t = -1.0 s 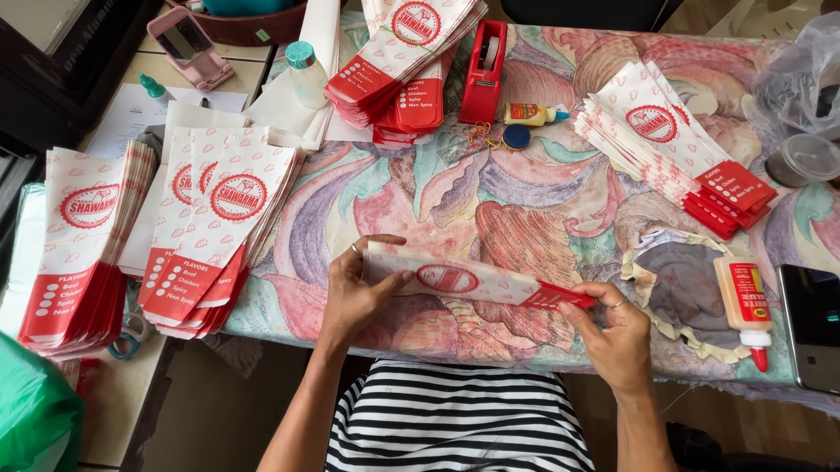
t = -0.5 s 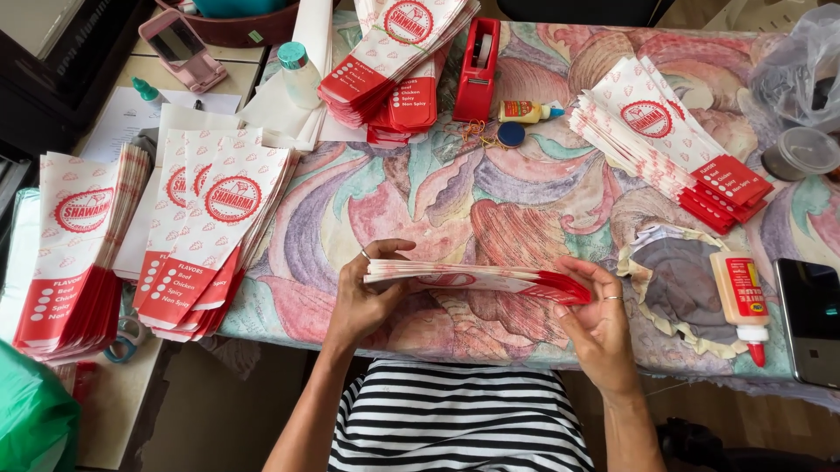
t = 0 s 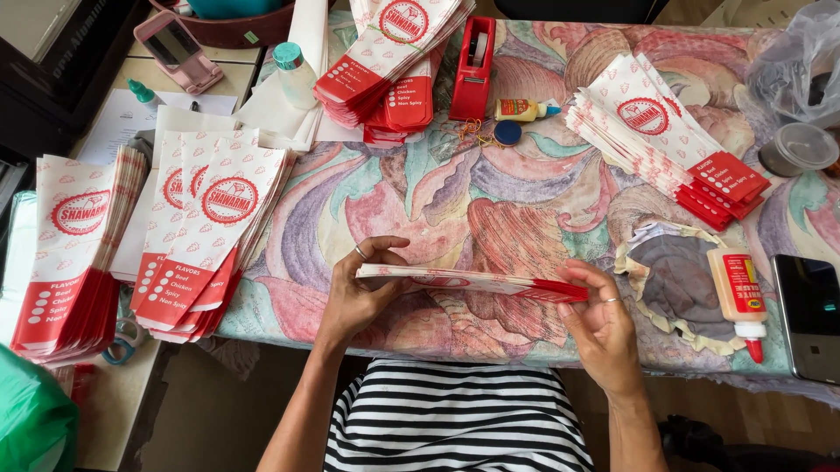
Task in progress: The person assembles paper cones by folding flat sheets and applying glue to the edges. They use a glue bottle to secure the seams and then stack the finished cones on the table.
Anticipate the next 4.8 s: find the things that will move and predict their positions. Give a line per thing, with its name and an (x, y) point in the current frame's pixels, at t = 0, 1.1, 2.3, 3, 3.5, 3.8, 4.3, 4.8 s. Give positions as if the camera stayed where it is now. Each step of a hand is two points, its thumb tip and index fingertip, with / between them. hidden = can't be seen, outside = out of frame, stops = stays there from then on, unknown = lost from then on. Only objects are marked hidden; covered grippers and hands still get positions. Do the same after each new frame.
stack of red and white shawarma wrappers: (472, 279) (471, 277) (519, 435) (498, 429) (502, 436) (501, 409) (572, 364) (489, 306)
left hand: (410, 278)/(407, 247) (411, 278)/(408, 244) (542, 454)/(534, 355) (545, 405)/(543, 407) (537, 398)/(531, 394) (529, 377)/(525, 371) (430, 376)/(451, 342) (417, 305)/(410, 268)
right hand: (561, 308)/(570, 270) (587, 302)/(593, 274) (579, 419)/(609, 361) (539, 417)/(556, 416) (555, 411)/(556, 405) (578, 400)/(570, 361) (671, 357)/(689, 342) (567, 324)/(589, 274)

